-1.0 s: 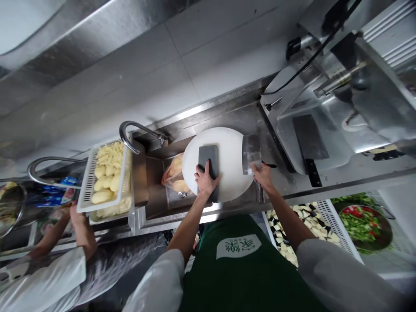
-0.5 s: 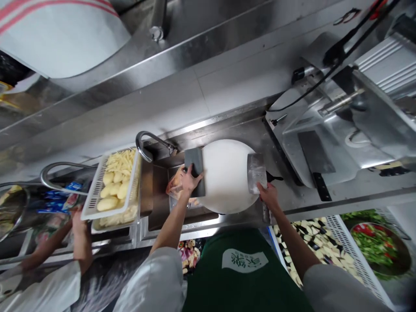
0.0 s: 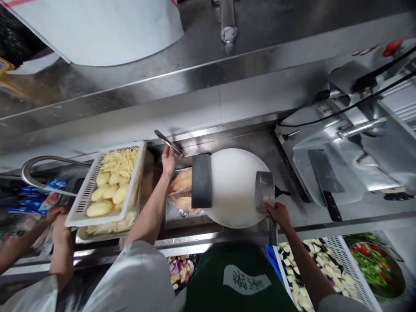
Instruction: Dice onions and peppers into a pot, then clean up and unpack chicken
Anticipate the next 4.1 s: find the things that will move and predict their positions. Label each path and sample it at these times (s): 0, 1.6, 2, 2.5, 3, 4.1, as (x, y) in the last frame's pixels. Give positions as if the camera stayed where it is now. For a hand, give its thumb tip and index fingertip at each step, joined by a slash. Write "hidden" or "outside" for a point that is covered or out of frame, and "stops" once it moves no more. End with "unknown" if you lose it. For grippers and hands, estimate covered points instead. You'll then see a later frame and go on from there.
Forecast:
steel-handled cleaver: (265, 194) (258, 182) (257, 185) (256, 183) (207, 184) (212, 185)
curved steel faucet: hidden (166, 139) (164, 139) (166, 130) (165, 134) (165, 134)
right hand: (265, 203)/(270, 209) (256, 189)/(260, 196) (256, 192)/(260, 198) (255, 195)/(261, 203) (207, 197)/(212, 202) (213, 190)/(213, 190)

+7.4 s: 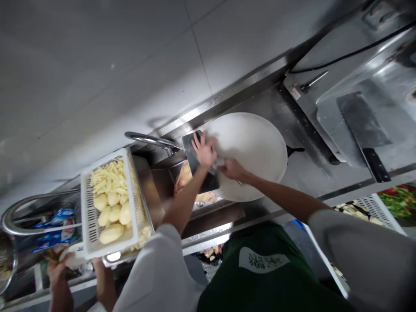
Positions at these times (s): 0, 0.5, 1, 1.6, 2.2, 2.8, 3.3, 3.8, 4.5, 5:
steel-handled cleaver: (211, 158) (207, 150) (206, 150) (206, 150) (202, 145) (216, 171) (217, 179) (215, 181) (207, 153) (210, 157)
left hand: (214, 153)/(218, 145) (215, 151)/(221, 146) (214, 149)/(220, 144) (209, 137)/(214, 137) (211, 141)/(217, 142) (219, 159)/(224, 160) (222, 165)/(225, 168) (220, 162)/(223, 166) (213, 147)/(217, 140) (214, 151)/(217, 141)

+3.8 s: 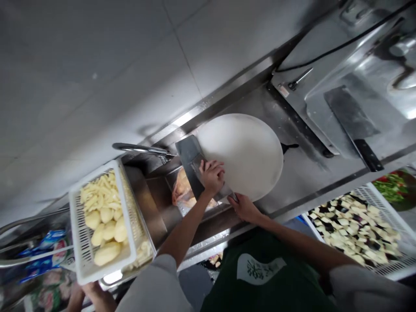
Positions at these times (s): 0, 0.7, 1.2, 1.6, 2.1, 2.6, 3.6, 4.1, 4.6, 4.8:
steel-handled cleaver: (212, 181) (201, 153) (205, 157) (196, 150) (196, 150) (201, 156) (204, 159) (220, 181) (223, 184) (199, 146)
left hand: (215, 162)/(219, 165) (206, 146)/(210, 139) (208, 151)/(210, 140) (201, 142)/(204, 133) (201, 143)/(204, 137) (201, 142)/(202, 133) (212, 147)/(202, 137) (224, 169)/(220, 156) (226, 171)/(225, 161) (207, 144)/(206, 133)
right hand: (222, 187)/(227, 195) (214, 168)/(220, 178) (219, 172)/(227, 180) (211, 161)/(219, 170) (212, 163)/(219, 169) (214, 168)/(223, 174) (212, 178)/(221, 183) unknown

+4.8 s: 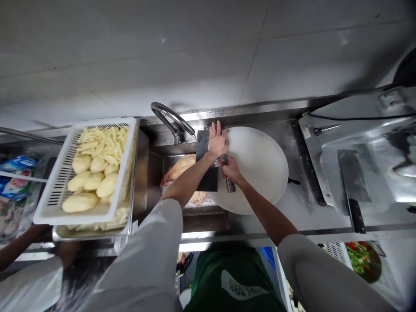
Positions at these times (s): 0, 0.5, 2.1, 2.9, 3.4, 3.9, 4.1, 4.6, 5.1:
steel-handled cleaver: (219, 146) (218, 148) (223, 187) (219, 142) (222, 154) (224, 178) (220, 142) (224, 162) (224, 188)
left hand: (226, 148)/(230, 138) (225, 145)/(230, 136) (230, 177)/(237, 173) (226, 141)/(232, 137) (228, 150)/(234, 150) (234, 171)/(238, 172) (228, 140)/(233, 140) (231, 157)/(236, 158) (233, 183)/(241, 177)

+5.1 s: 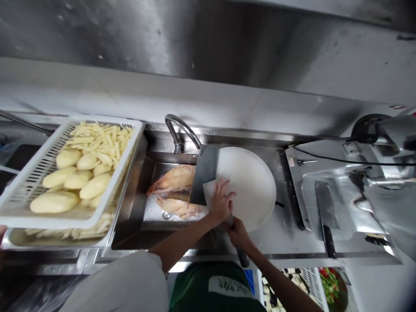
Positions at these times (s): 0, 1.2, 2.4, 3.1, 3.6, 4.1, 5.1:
steel-handled cleaver: (218, 202) (218, 157) (220, 164) (220, 175) (218, 160) (219, 169) (219, 204)
left hand: (228, 198)/(235, 192) (224, 152)/(232, 148) (226, 160)/(232, 160) (226, 169)/(231, 170) (224, 156)/(230, 157) (226, 169)/(233, 170) (229, 198)/(236, 199)
right hand: (223, 219)/(226, 222) (215, 166)/(216, 169) (215, 181)/(216, 185) (217, 189)/(218, 191) (215, 174)/(215, 176) (217, 187)/(219, 190) (221, 221)/(224, 224)

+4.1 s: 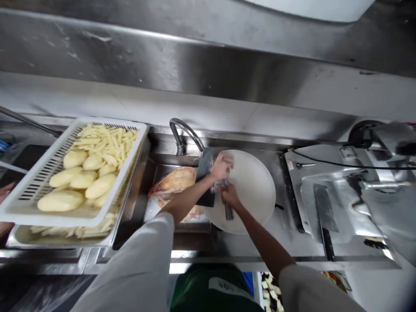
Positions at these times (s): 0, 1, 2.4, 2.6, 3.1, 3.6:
steel-handled cleaver: (220, 172) (219, 207) (193, 191) (190, 194) (189, 197) (194, 168)
left hand: (227, 172)/(233, 173) (229, 201)/(235, 202) (188, 202)/(184, 200) (186, 202)/(183, 200) (192, 207)/(184, 207) (197, 176)/(190, 178)
right hand: (218, 190)/(220, 193) (221, 223)/(224, 227) (177, 198)/(176, 194) (175, 195)/(175, 190) (177, 188)/(178, 185) (186, 163)/(187, 161)

